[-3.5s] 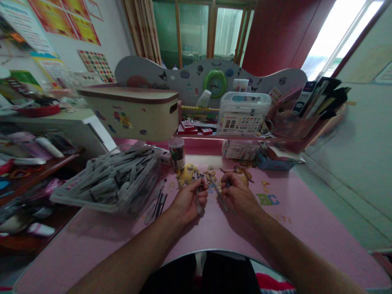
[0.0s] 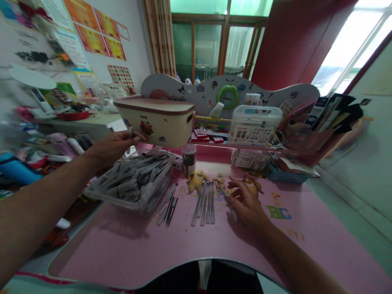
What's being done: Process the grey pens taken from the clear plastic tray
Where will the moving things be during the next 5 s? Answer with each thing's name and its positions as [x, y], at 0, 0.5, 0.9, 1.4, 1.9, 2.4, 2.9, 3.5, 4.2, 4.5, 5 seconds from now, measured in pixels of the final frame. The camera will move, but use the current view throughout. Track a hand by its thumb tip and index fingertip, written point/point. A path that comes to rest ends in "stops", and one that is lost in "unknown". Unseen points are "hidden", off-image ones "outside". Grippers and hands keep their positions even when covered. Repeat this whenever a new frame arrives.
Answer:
clear plastic tray of grey pens: [132, 182] [132, 182] [132, 182] [132, 182] [132, 181] [127, 186] [125, 191] stops
grey pen: [228, 204] [228, 204] [228, 204] [228, 204] [228, 204] [228, 204] [228, 204] [226, 198] [221, 181] [219, 187] [217, 190]
thin black pen refill: hidden [133, 145] [137, 150] [128, 159] stops
left hand: [143, 137]/[145, 141] [142, 146]/[140, 147] [143, 148]/[140, 151] [125, 146]/[127, 144] [136, 207]/[139, 202] [144, 215]/[145, 212] [135, 224]/[139, 225] [194, 220]/[202, 220] [232, 188]/[228, 179] [225, 189]/[225, 188] [225, 187]/[223, 191]
right hand: [230, 197]/[228, 186] [229, 199]/[227, 189] [229, 200]/[227, 189] [228, 200]/[225, 190] [228, 199]/[226, 189] [228, 199]/[225, 189] [230, 199]/[226, 190] [228, 204]/[231, 208] [228, 196]/[223, 196] [224, 198]/[222, 203] [224, 195]/[226, 204]

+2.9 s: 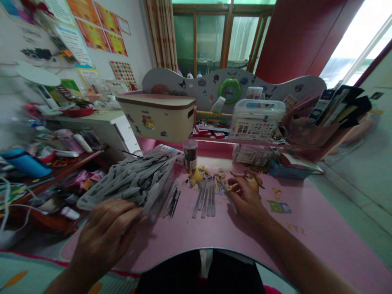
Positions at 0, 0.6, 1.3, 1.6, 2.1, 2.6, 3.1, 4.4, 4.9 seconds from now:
grey pen: [230, 200] [227, 192] [221, 175] [220, 181] [218, 183] [216, 183] [210, 195] [215, 179] [213, 179]
left hand: [139, 214]/[142, 214] [195, 212]/[202, 212] [232, 181]/[228, 173] [226, 183]/[226, 182] [226, 181]/[224, 185] [224, 179]/[222, 181] [221, 181]/[220, 176] [217, 174]/[218, 178] [217, 174]/[218, 178]
right hand: [231, 193]/[227, 184] [229, 198]/[232, 202] [229, 190]/[224, 190] [225, 192]/[222, 197] [225, 189]/[227, 197] [221, 194]/[214, 192] [232, 186]/[231, 183] [228, 186]/[232, 191] [227, 187]/[230, 187]

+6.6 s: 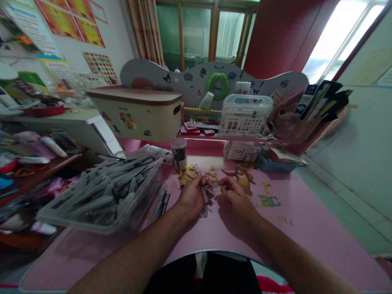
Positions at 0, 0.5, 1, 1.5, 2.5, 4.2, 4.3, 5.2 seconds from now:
grey pen: [203, 189] [211, 201] [209, 198] [191, 171] [101, 148] hidden hidden hidden
grey pen: hidden hidden hidden hidden [205, 199] [213, 188] [218, 189] [208, 182]
left hand: [201, 173]/[204, 183] [214, 184]/[219, 181] [212, 183]/[216, 181] [204, 187]/[205, 195] [120, 157]/[125, 161] [142, 160]/[139, 144] unknown
right hand: [222, 191]/[219, 186] [216, 190]/[207, 175] [221, 191]/[218, 168] [226, 184]/[224, 170] [223, 186]/[222, 172] [225, 199]/[220, 191] [226, 195]/[222, 191] [214, 190]/[211, 198]

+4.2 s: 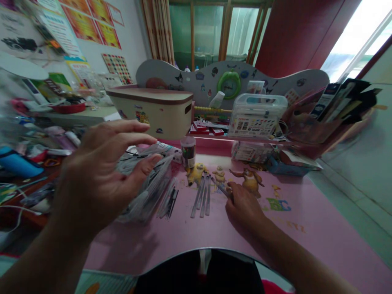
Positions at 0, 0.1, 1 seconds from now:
right hand: [232, 199]/[227, 191] [233, 195]/[229, 191] [222, 190]/[218, 197]

